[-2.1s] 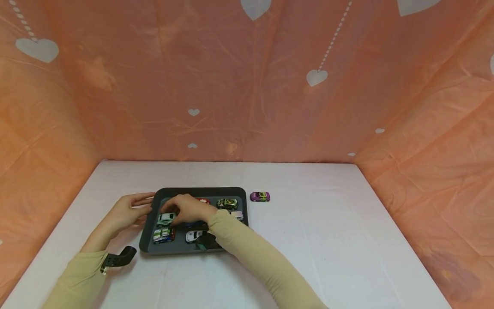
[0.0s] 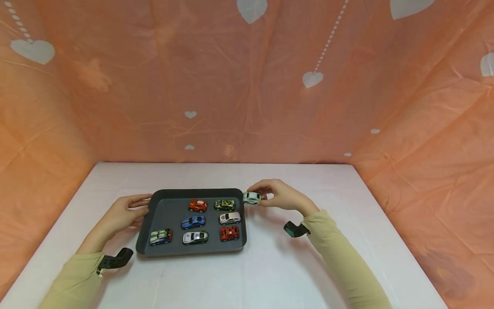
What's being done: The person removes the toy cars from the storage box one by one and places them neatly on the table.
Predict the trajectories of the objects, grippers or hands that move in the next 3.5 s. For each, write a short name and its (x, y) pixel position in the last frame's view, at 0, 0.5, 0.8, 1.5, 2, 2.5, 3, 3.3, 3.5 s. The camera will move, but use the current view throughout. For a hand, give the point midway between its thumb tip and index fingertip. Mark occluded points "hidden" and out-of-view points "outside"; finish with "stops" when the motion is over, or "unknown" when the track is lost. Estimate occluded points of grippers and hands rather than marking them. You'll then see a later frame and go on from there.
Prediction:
mint green toy car: (252, 198) (259, 206) (259, 210) stops
right hand: (250, 198) (259, 206) (260, 211) (259, 213) (260, 213) (262, 205) (248, 199) (229, 197) (219, 195)

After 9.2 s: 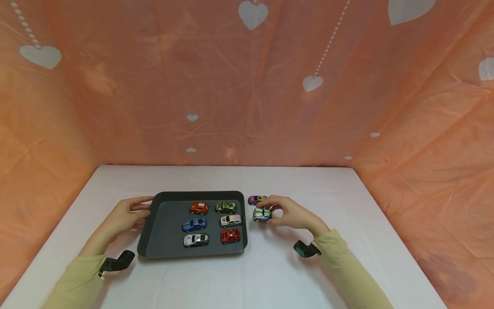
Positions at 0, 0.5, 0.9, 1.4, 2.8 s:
green, white and blue striped toy car: (262, 215) (266, 230) (266, 234) stops
right hand: (260, 215) (264, 231) (263, 235) (262, 236) (241, 202)

